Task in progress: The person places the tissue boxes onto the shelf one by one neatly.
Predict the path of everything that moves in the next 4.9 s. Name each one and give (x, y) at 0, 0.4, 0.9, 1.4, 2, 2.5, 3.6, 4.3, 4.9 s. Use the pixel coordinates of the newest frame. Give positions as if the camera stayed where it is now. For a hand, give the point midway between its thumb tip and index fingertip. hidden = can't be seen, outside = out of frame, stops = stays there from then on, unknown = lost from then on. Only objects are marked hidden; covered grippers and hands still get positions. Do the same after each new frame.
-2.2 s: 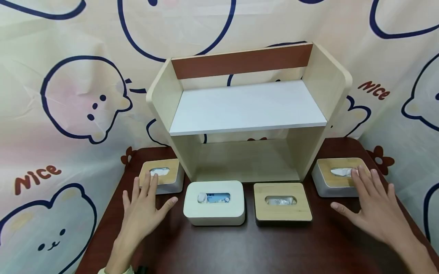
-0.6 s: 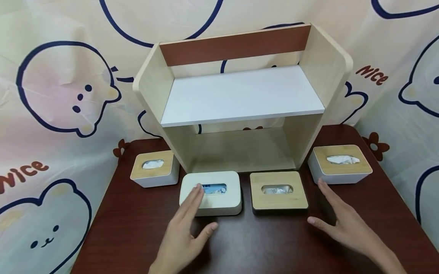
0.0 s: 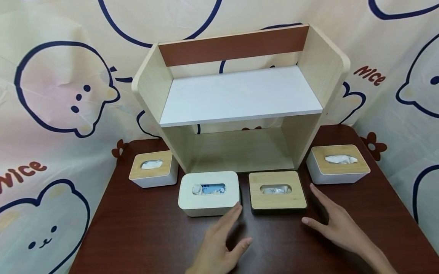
dark green tissue box with wooden lid: (276, 192) (276, 192) (276, 192) (277, 192) (278, 189) (279, 177) (269, 159) (268, 157) (266, 154)
left hand: (243, 221) (250, 217) (251, 209) (252, 207) (253, 205) (256, 192) (248, 169) (246, 164) (244, 161)
right hand: (301, 199) (298, 200) (296, 198) (295, 198) (298, 194) (299, 183) (287, 164) (285, 160) (283, 156)

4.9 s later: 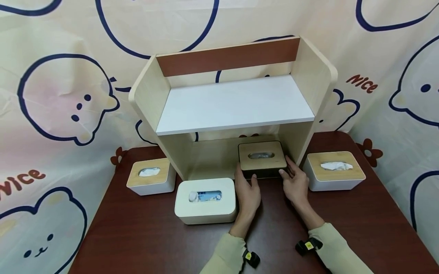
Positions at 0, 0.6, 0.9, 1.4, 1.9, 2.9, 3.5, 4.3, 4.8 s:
cream tissue box: (206, 200) (206, 200) (206, 200) (206, 200) (206, 200) (206, 200) (206, 200) (207, 199) (211, 184)
left hand: (241, 168) (242, 167) (244, 165) (254, 176) (256, 204) (190, 218) (170, 211) (177, 207) (181, 193)
right hand: (279, 162) (280, 162) (281, 165) (280, 176) (268, 188) (240, 201) (230, 204) (228, 201) (232, 185)

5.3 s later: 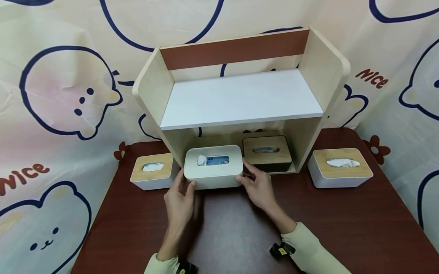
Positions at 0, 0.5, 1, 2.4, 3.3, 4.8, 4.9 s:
cream tissue box: (214, 167) (215, 160) (215, 157) stops
left hand: (186, 174) (188, 168) (190, 165) (190, 164) (172, 177) (127, 179) (128, 178)
right hand: (234, 167) (235, 161) (234, 158) (234, 157) (227, 176) (170, 183) (169, 182)

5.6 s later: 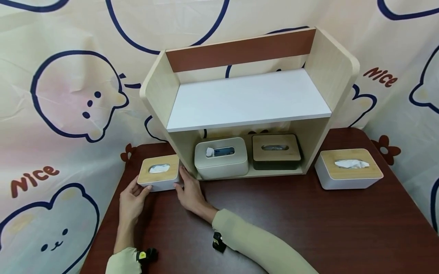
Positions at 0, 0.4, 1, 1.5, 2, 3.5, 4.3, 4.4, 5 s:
white tissue box with bamboo lid: (160, 173) (160, 180) (163, 195) (180, 198) (202, 191) (218, 167) (203, 138) (201, 130) (198, 95)
left hand: (140, 179) (139, 188) (138, 208) (157, 210) (178, 201) (189, 176) (167, 149) (165, 140) (166, 99)
right hand: (173, 174) (174, 177) (178, 192) (198, 195) (219, 191) (239, 170) (230, 142) (228, 133) (221, 95)

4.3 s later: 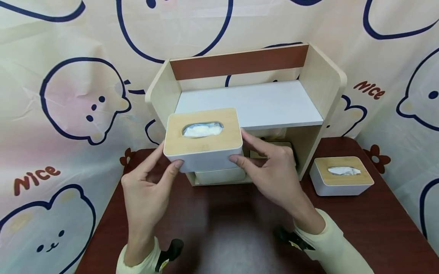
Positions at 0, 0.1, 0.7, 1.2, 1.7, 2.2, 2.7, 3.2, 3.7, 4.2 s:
white tissue box with bamboo lid: (204, 140) (202, 133) (200, 101) stops
left hand: (170, 149) (169, 141) (170, 103) (172, 101) (170, 102) (170, 105) (166, 141) (185, 167) (204, 185) (227, 189)
right hand: (229, 144) (228, 136) (221, 101) (220, 97) (219, 97) (221, 100) (252, 124) (265, 157) (281, 178) (288, 181)

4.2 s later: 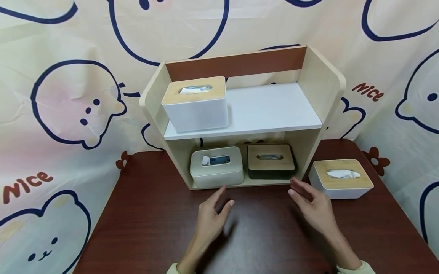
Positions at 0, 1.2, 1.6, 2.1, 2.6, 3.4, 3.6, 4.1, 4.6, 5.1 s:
white tissue box with bamboo lid: (341, 179) (341, 179) (341, 179) (341, 179) (342, 179) (340, 184) (342, 188) (339, 194) (315, 194) (290, 179)
left hand: (225, 193) (295, 193) (306, 191) (316, 188) (317, 186) (315, 185) (315, 187) (308, 192) (284, 194) (260, 181)
right hand: (286, 184) (333, 199) (357, 198) (365, 184) (359, 182) (360, 188) (365, 192) (362, 199) (337, 196) (314, 182)

